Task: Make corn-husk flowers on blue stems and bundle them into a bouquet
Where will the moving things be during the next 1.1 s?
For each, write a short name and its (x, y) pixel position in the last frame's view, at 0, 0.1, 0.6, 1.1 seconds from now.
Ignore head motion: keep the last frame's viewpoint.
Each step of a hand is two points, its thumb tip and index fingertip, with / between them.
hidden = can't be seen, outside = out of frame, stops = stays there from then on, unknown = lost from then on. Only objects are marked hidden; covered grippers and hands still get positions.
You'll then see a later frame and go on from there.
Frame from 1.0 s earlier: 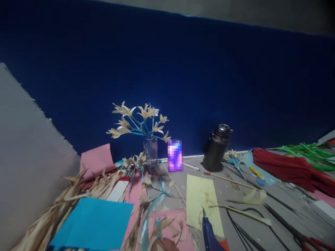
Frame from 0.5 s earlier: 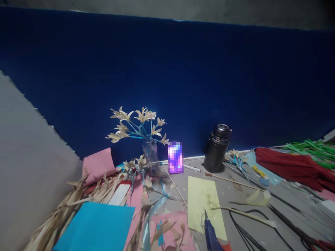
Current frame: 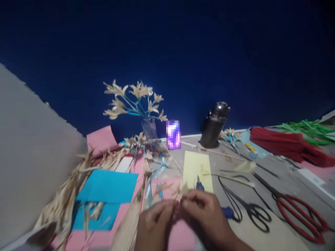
corn-husk flower on a thin stem: (182, 191) (187, 186) (179, 215) (180, 227)
left hand: (176, 208)/(174, 209) (176, 207)/(174, 212) (192, 223)/(186, 211) (189, 234)/(182, 231)
right hand: (184, 202)/(187, 212) (186, 200)/(189, 207) (194, 221)/(191, 230) (195, 232)/(191, 230)

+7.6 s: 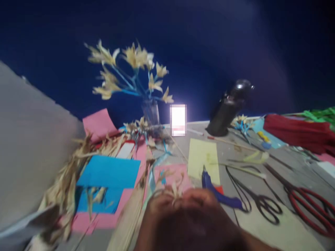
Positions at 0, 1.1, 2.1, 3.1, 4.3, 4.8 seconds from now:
corn-husk flower on a thin stem: hidden (181, 243) outside outside outside outside

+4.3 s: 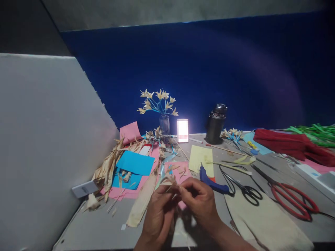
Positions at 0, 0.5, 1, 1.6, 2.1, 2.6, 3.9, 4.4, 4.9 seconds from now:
corn-husk flower on a thin stem: (174, 185) (174, 180) (175, 186) (176, 188) (180, 188) (181, 189) (183, 202) outside outside
left hand: (176, 190)/(174, 185) (182, 182)/(179, 181) (176, 189)/(181, 186) (187, 194)/(182, 195) (187, 192)/(188, 195) (190, 194)/(188, 187) (187, 211)/(185, 202) outside outside
right hand: (181, 185)/(180, 195) (183, 183)/(180, 186) (186, 188)/(183, 188) (189, 194)/(185, 196) (192, 191)/(187, 191) (187, 193)/(188, 196) (188, 205)/(191, 213) outside outside

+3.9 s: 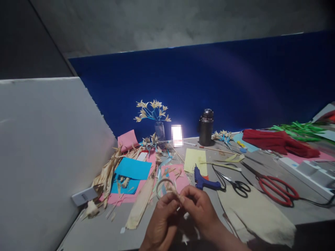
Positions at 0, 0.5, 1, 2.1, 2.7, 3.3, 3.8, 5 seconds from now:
corn-husk flower on a thin stem: (176, 195) (200, 234) outside (130, 191) (139, 193) (143, 194) (144, 197) (158, 187)
left hand: (179, 202)/(179, 196) (203, 250)/(200, 237) outside (138, 192)/(137, 196) (146, 194)/(146, 196) (149, 197)/(149, 199) (149, 199)/(151, 199) (163, 189)/(164, 190)
right hand: (180, 197)/(184, 205) outside outside (212, 200)/(214, 204) (209, 201)/(210, 205) (193, 183)/(193, 183) (189, 187)/(190, 186) (181, 211)/(184, 224)

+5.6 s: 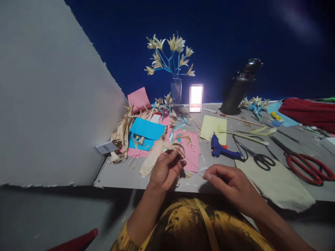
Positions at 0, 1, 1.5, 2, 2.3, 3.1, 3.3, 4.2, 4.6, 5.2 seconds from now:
corn-husk flower on a thin stem: (172, 149) (171, 150) (172, 148) (174, 149) (176, 148) (178, 146) (176, 147) (194, 168) (195, 161) (194, 155)
left hand: (178, 151)/(178, 151) (178, 154)/(176, 154) (179, 153)/(177, 154) (182, 153)/(179, 155) (182, 153)/(180, 153) (184, 152)/(186, 152) (184, 152)/(185, 154) (201, 170)/(195, 170) (201, 173)/(190, 167) (199, 160)/(198, 154)
right hand: (206, 175)/(208, 185) (203, 176)/(207, 188) (201, 176)/(205, 188) (198, 179)/(199, 187) (197, 178)/(198, 186) (194, 174)/(195, 182) (195, 172)/(191, 177) (194, 169)/(194, 172) (196, 169)/(193, 170) (198, 160)/(198, 164)

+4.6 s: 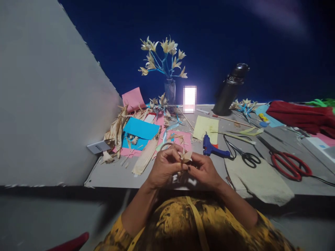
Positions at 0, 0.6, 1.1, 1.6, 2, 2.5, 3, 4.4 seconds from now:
corn-husk flower on a thin stem: (184, 160) (184, 154) (174, 152) (133, 144) (131, 140) (124, 143) (166, 143) (184, 132)
light blue ribbon strip: (167, 130) (167, 130) (167, 130) (167, 130) (167, 130) (164, 130) (178, 147) (186, 143)
left hand: (189, 170)/(179, 165) (188, 158)/(187, 153) (185, 155)/(182, 156) (141, 148)/(138, 151) (140, 148)/(139, 150) (129, 150)/(131, 152) (171, 148)/(172, 147) (190, 136)/(182, 139)
right hand: (186, 167)/(183, 168) (187, 159)/(187, 162) (186, 165)/(183, 169) (213, 181)/(208, 187) (177, 135)/(183, 142) (163, 125)/(167, 128) (180, 139)/(183, 144) (244, 155)/(247, 156)

